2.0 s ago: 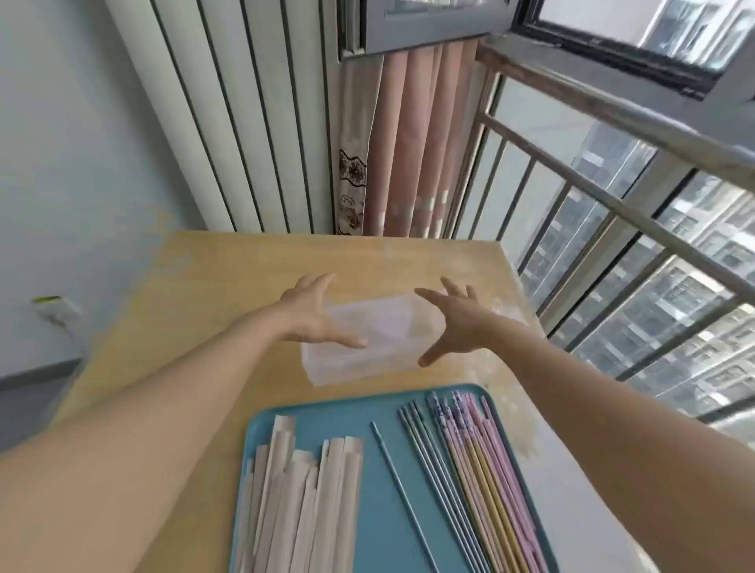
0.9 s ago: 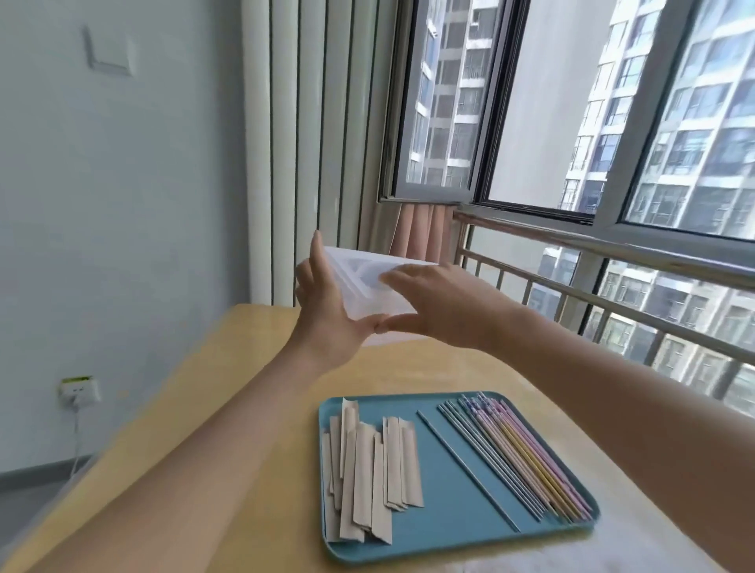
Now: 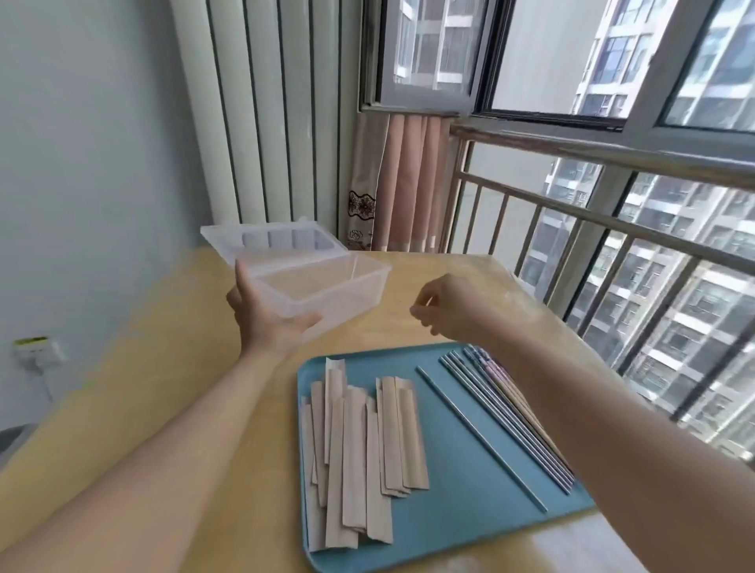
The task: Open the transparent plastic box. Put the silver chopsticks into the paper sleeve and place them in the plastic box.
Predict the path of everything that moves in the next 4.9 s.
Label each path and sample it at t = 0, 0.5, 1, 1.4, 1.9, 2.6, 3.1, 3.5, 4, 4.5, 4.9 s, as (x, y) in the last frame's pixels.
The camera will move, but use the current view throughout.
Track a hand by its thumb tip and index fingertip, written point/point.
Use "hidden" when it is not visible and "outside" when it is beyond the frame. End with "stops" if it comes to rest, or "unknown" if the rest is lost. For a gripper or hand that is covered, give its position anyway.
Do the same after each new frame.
transparent plastic box with hinged lid: (314, 287) (315, 300) stops
brown paper sleeve: (413, 435) (413, 435) (442, 442) (445, 387) (367, 411) (363, 435) (365, 446) (365, 450) (363, 450) (359, 442) (359, 444)
silver chopstick: (480, 438) (480, 438) (480, 438) (480, 438) (489, 433) (498, 329) (489, 337) (448, 368) (410, 383) (384, 396) (384, 397)
left hand: (320, 312)/(243, 259) (320, 337)/(258, 296) (386, 412)/(381, 402) (396, 385)/(379, 364) (363, 362)/(393, 375) (392, 385)/(400, 392) (390, 396)/(411, 410) (394, 407)/(410, 424) (388, 403)/(406, 423) (381, 390)/(401, 406) (380, 392)/(400, 405)
right hand: (415, 306)/(424, 311) (425, 371)/(438, 376) (410, 416)/(413, 386) (446, 358)/(447, 369) (456, 413)/(495, 411) (499, 326)/(504, 324) (494, 331)/(494, 331) (457, 359)/(460, 349) (473, 340)/(465, 323) (476, 370)/(498, 381) (481, 405)/(509, 417)

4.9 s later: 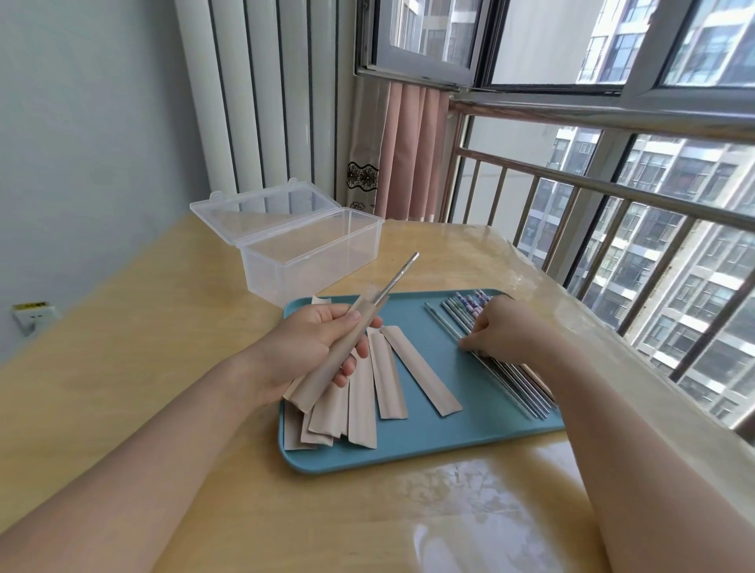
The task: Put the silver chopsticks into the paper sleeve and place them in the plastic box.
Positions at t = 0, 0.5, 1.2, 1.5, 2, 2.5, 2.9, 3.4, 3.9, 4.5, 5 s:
brown paper sleeve: (336, 351) (341, 357) (346, 362) (347, 359) (346, 361) (345, 361) (342, 359) (337, 352) (316, 297) (308, 244) (301, 276)
silver chopstick: (365, 317) (378, 328) (380, 334) (383, 326) (383, 329) (381, 330) (376, 328) (368, 321) (329, 262) (310, 227) hidden
silver chopstick: (478, 359) (490, 255) (441, 291) (485, 259) (465, 269) (432, 295) (394, 312) (372, 314) (351, 265) (324, 231) hidden
left hand: (361, 311)/(381, 327) (371, 325)/(392, 342) (375, 330)/(391, 346) (374, 327)/(395, 343) (374, 330)/(396, 344) (372, 330)/(395, 344) (370, 325)/(392, 341) (364, 320)/(385, 333) (312, 260)/(333, 275) (284, 286)/(283, 264) (375, 335)/(376, 335)
right hand: (467, 344)/(493, 352) (494, 255)/(494, 250) (447, 285)/(448, 276) (472, 266)/(475, 259) (470, 262)/(469, 257) (450, 270)/(437, 263) (450, 268)/(457, 247) (434, 275)/(428, 266) (391, 229)/(384, 236) (340, 225)/(346, 229) (456, 341)/(489, 327)

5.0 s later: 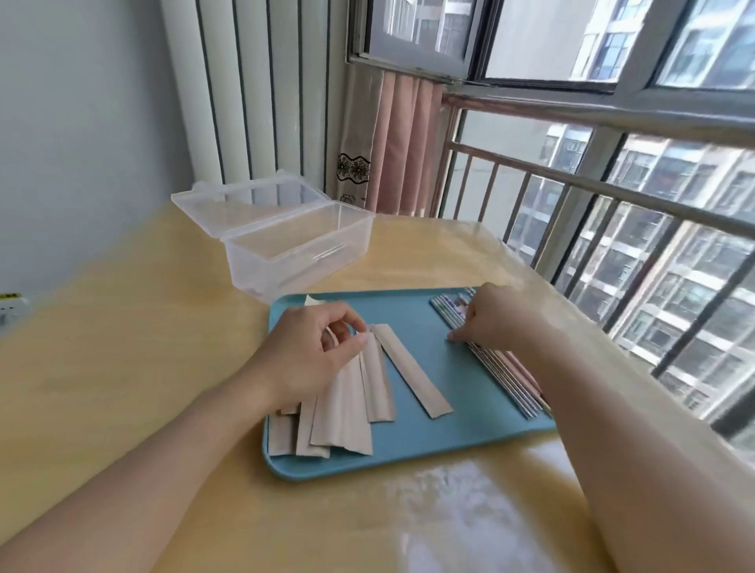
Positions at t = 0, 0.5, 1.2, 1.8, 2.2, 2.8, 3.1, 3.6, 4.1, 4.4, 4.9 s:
brown paper sleeve: (412, 370) (412, 370) (415, 372) (396, 317) (334, 334) (340, 346) (343, 352) (353, 362) (348, 362) (352, 373) (351, 372)
silver chopstick: hidden hidden hidden hidden hidden (484, 360) (456, 341) (467, 258) (424, 292) (432, 304) (394, 324)
left hand: (365, 335)/(366, 335) (384, 366)/(373, 365) (383, 360)/(375, 347) (379, 304)/(364, 300) (350, 292)/(365, 307) (369, 312)/(370, 329) (373, 318)/(368, 336) (390, 340)/(392, 348) (380, 328)/(381, 353) (386, 335)/(390, 365) (379, 332)/(387, 361)
right hand: (447, 340)/(480, 326) (395, 365)/(450, 354) (405, 380)/(430, 366) (404, 323)/(405, 333) (441, 325)/(473, 331) (459, 346)/(482, 355) (450, 315)/(460, 337) (481, 248)/(479, 246) (438, 275)/(435, 275) (461, 260)/(471, 245) (434, 274)/(437, 247)

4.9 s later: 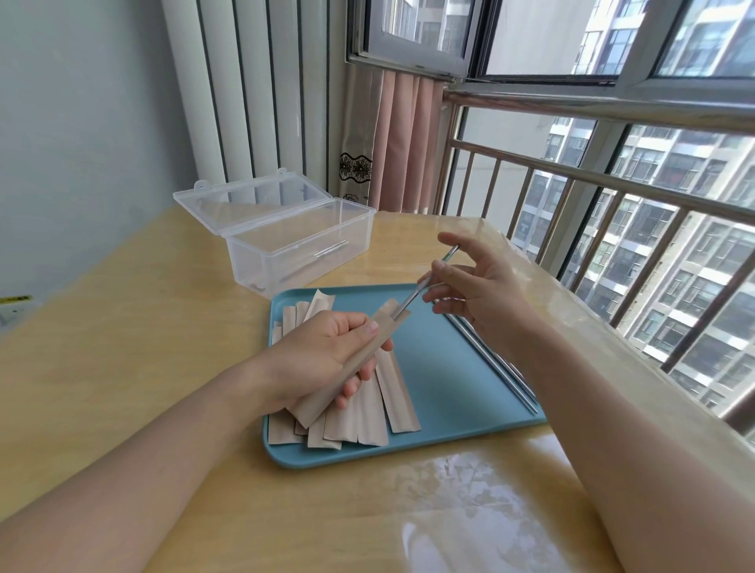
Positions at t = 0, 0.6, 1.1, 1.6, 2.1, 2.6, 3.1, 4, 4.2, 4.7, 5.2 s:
brown paper sleeve: (350, 363) (346, 359) (338, 352) (333, 350) (343, 359) (349, 365) (348, 366) (331, 294) (312, 187) (272, 257) hidden
silver chopstick: (394, 315) (375, 329) (363, 324) (357, 320) (370, 330) (380, 335) (380, 335) (371, 280) (355, 189) hidden hidden
silver chopstick: (484, 357) (484, 357) (484, 357) (480, 359) (460, 253) (445, 270) (414, 297) (340, 269) (328, 178) hidden hidden
left hand: (378, 322)/(387, 351) (374, 316)/(388, 343) (366, 309)/(378, 329) (362, 308)/(373, 325) (375, 322)/(382, 335) (383, 332)/(390, 345) (380, 330)/(386, 347) (315, 253)/(340, 282) (256, 260)/(263, 271) (322, 296)/(305, 291) (397, 369)/(351, 348)
right hand: (434, 265)/(436, 239) (425, 270)/(416, 265) (463, 333)/(491, 331) (451, 339)/(484, 330) (482, 239)/(475, 240) (465, 256)/(464, 252) (466, 250)/(475, 226) (443, 241)/(436, 245) (425, 164)/(419, 171) (352, 193)/(365, 189) (461, 339)/(491, 330)

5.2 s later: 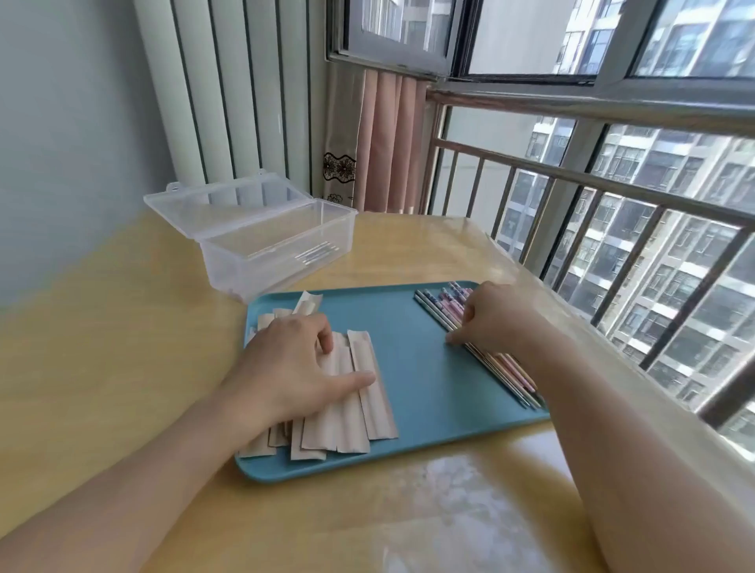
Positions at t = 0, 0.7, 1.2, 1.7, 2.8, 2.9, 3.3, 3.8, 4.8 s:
brown paper sleeve: (302, 321) (316, 363) (313, 355) (309, 365) (312, 385) (311, 386) (311, 384) (308, 376) (315, 382)
silver chopstick: (470, 351) (461, 344) (430, 272) (441, 244) (400, 309) (389, 318) (352, 348) (339, 337) (350, 352)
silver chopstick: hidden hidden hidden hidden (466, 351) (466, 351) (466, 351) (466, 351) (434, 259)
left hand: (375, 375)/(328, 354) (345, 346)/(340, 332) (336, 295)/(361, 339) (356, 328)/(361, 330) (363, 338)/(371, 358) (360, 339)/(371, 357) (362, 335)/(373, 355) (348, 323)/(363, 338) (364, 336)/(380, 344)
right hand: (443, 342)/(473, 332) (453, 327)/(477, 330) (435, 260)/(436, 259) (446, 234)/(452, 236) (446, 258)/(453, 242) (434, 265)/(432, 250) (399, 289)/(386, 276) (450, 325)/(479, 330) (434, 260)/(443, 258)

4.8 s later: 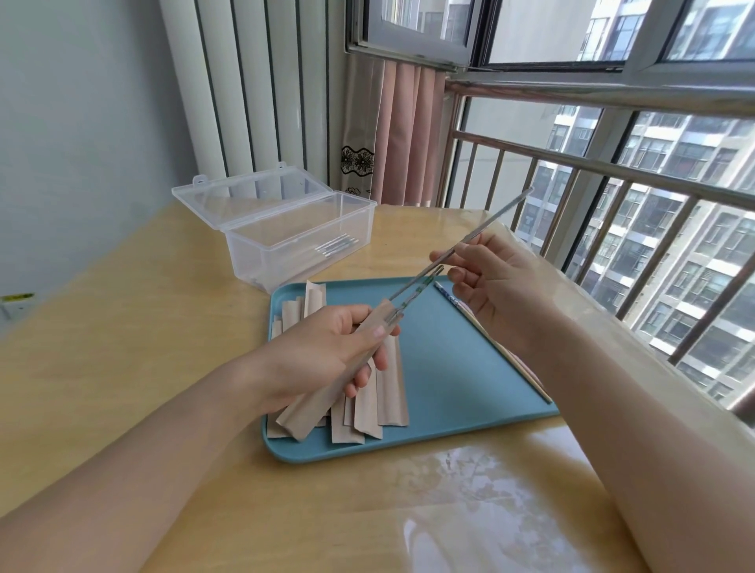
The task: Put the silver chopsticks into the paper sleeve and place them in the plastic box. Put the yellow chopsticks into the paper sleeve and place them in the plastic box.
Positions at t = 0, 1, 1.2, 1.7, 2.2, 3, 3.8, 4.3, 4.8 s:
brown paper sleeve: (339, 369) (335, 369) (335, 369) (329, 366) (329, 364) (300, 226) hidden hidden hidden
brown paper sleeve: hidden hidden hidden hidden hidden hidden (349, 298) (361, 299) (380, 344)
silver chopstick: (373, 339) (374, 337) (374, 337) (365, 333) (365, 329) (312, 216) hidden hidden hidden
silver chopstick: (459, 246) (426, 283) (420, 288) (366, 325) (361, 325) (300, 209) hidden hidden hidden
yellow chopstick with patterned top: (493, 343) (493, 343) (493, 343) (493, 343) (493, 343) (493, 343) (484, 341) (464, 302) (406, 330)
left hand: (387, 323)/(402, 332) (383, 319)/(398, 338) (385, 318)/(400, 338) (379, 312)/(397, 329) (378, 313)/(396, 329) (262, 266)/(267, 278) (346, 314)/(343, 281) (365, 301)/(384, 302) (400, 332)/(419, 342)
right hand: (456, 249)/(466, 247) (454, 247)/(466, 226) (452, 253)/(475, 217) (431, 258)/(421, 245) (421, 267)/(409, 274) (332, 182)/(338, 192) (461, 322)/(494, 327) (454, 273)/(448, 279) (402, 298)/(395, 300)

